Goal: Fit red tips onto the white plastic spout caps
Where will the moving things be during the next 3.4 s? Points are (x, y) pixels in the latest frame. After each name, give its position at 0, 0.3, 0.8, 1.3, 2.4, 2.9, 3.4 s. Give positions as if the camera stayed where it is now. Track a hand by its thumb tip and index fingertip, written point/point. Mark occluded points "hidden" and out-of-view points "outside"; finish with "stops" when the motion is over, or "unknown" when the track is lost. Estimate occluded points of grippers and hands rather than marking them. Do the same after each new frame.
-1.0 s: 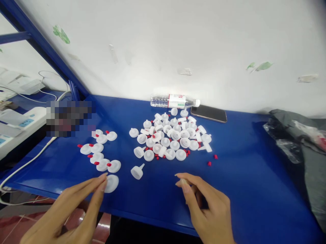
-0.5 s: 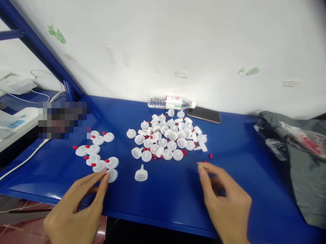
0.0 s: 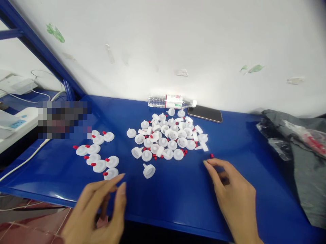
white spout cap with red tip: (111, 174) (111, 174) (111, 174) (111, 174) (111, 174) (102, 165) hidden
white plastic spout cap: (149, 171) (149, 175) (162, 189) (167, 191) hidden (111, 172) (104, 157)
small red tip: (207, 163) (208, 163) (183, 180) (176, 184) hidden (105, 171) (99, 154)
left hand: (130, 184)/(128, 171) (152, 174)/(149, 165) (159, 188)/(165, 184) (170, 195)/(170, 186) (164, 194)/(171, 191) (108, 172)/(106, 168) (100, 163)/(94, 153)
right hand: (208, 165)/(207, 164) (207, 165)/(206, 159) (179, 180)/(180, 180) (174, 186)/(175, 189) (167, 194)/(162, 180) (172, 185)/(173, 177) (178, 162)/(178, 149)

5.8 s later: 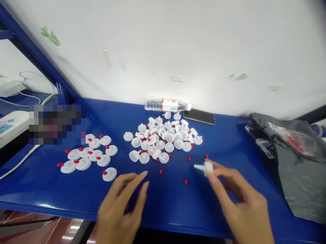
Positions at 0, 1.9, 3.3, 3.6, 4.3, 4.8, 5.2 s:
white plastic spout cap: (207, 168) (102, 172) stops
white plastic spout cap: hidden (167, 173) (158, 185) (157, 186) (113, 177) (114, 174) (114, 174)
small red tip: (186, 182) hidden hidden (159, 184) (108, 176) (109, 173) (109, 173)
white plastic spout cap: hidden (155, 161) (155, 161) (155, 161) (156, 162) (178, 171) (187, 175)
left hand: (142, 183)/(143, 171) (104, 185)/(98, 173) (158, 189)/(159, 175) (152, 197)/(157, 181) (110, 178)/(105, 172) (137, 183)/(139, 174) (160, 171)/(163, 169)
right hand: (207, 176)/(210, 176) (171, 176)/(167, 176) (164, 185)/(157, 187) (162, 186)/(159, 183) (156, 167)/(154, 160) (178, 175)/(179, 175) (184, 181)/(188, 167)

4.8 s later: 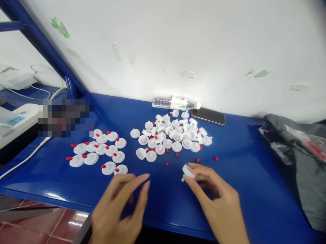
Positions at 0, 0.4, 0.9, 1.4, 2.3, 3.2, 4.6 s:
white plastic spout cap: (188, 172) (198, 177) (193, 186) (170, 189) hidden hidden hidden
small red tip: (167, 164) (170, 168) (181, 183) (168, 181) hidden hidden hidden
white plastic spout cap: (141, 154) (141, 154) (141, 154) (141, 154) (141, 154) (133, 170) (159, 180)
small red tip: (197, 160) (197, 160) (197, 160) (197, 160) (197, 160) (193, 173) (162, 180)
left hand: (145, 182)/(147, 172) (167, 170)/(171, 169) (180, 181)/(179, 181) (164, 185)/(166, 185) unknown
right hand: (187, 176)/(188, 175) (194, 182)/(198, 168) (183, 194)/(190, 180) (175, 197)/(182, 174) (198, 174)/(194, 173) (198, 178)/(192, 168) (163, 182)/(162, 178)

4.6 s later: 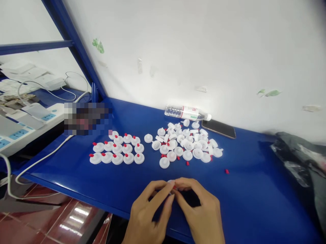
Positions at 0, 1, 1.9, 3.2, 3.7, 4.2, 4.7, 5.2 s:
white plastic spout cap: (171, 186) (128, 162) (128, 162) (128, 162) (128, 162) hidden hidden hidden
small red tip: (175, 186) (126, 158) (126, 158) (126, 158) (126, 158) hidden hidden hidden
white plastic spout cap: hidden hidden (165, 174) (173, 175) (173, 172) (147, 170) stops
small red tip: hidden hidden hidden (174, 172) (175, 171) (161, 169) (146, 167) (146, 167)
white plastic spout cap: hidden hidden (190, 186) (190, 186) (190, 186) (190, 186) (190, 186) (176, 180)
left hand: (166, 196)/(176, 184) (127, 167)/(119, 156) (165, 177)/(169, 169) (173, 180)/(173, 158) (171, 176)/(174, 156) (145, 171)/(151, 147) (190, 198)/(193, 179) (176, 183)/(177, 177)
right hand: (176, 187)/(175, 183) (212, 159)/(210, 151) (189, 162)/(186, 161) (173, 179)/(173, 176) (175, 175)/(173, 165) (193, 153)/(190, 151) (191, 166)/(190, 167) (182, 163)/(181, 161)

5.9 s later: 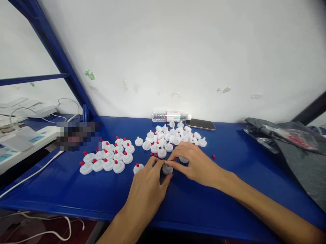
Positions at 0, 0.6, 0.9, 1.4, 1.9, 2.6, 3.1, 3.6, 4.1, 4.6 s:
white plastic spout cap: (168, 169) (149, 174) (139, 170) stops
small red tip: (166, 163) (148, 169) (136, 166) stops
white plastic spout cap: (162, 153) (162, 153) (162, 155) (163, 176) (164, 173) (164, 171) (161, 174) (148, 163) stops
small red tip: hidden hidden hidden hidden (170, 158) (162, 167) (161, 169) (148, 159) stops
white plastic spout cap: hidden hidden hidden hidden hidden hidden hidden hidden (184, 158) (175, 169)
left hand: (168, 172)/(168, 166) (145, 171)/(149, 173) (135, 167)/(139, 164) (161, 175)/(162, 166) (162, 177)/(165, 170) (163, 176)/(164, 172) (169, 198)/(180, 193) (150, 177)/(156, 175) (166, 181)/(170, 170) (172, 171)/(171, 168)
right hand: (167, 163)/(169, 167) (170, 152)/(166, 151) (168, 160)/(159, 154) (166, 168)/(163, 164) (174, 156)/(174, 157) (163, 167)/(157, 167) (163, 172)/(155, 163) (172, 160)/(169, 160) (185, 142)/(184, 144) (172, 151)/(166, 149)

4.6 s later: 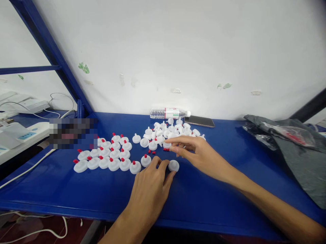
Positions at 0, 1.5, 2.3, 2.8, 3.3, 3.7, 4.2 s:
white plastic spout cap: (135, 167) (135, 167) (123, 161) hidden hidden hidden hidden
small red tip: (133, 163) (133, 163) (120, 156) hidden hidden hidden hidden
white plastic spout cap: (174, 166) (167, 165) (138, 157) (132, 156) hidden hidden hidden
small red tip: hidden (168, 162) (137, 152) (133, 151) hidden hidden hidden
white plastic spout cap: (137, 138) (137, 138) (137, 138) (137, 138) (137, 138) (139, 131) (146, 172)
bunch of red-tipped white caps: (104, 155) (104, 155) (104, 155) (98, 153) (110, 148) (109, 146) (106, 146)
left hand: (170, 169)/(170, 165) (171, 182)/(181, 169) (124, 173)/(135, 164) (84, 171)/(47, 147) (108, 157)/(85, 134) (106, 154)/(77, 132) (145, 176)/(145, 160)
right hand: (171, 148)/(165, 146) (174, 159)/(168, 146) (171, 163)/(170, 165) (134, 168)/(137, 167) (132, 129)/(137, 128) (134, 127)/(135, 129) (161, 146)/(161, 150)

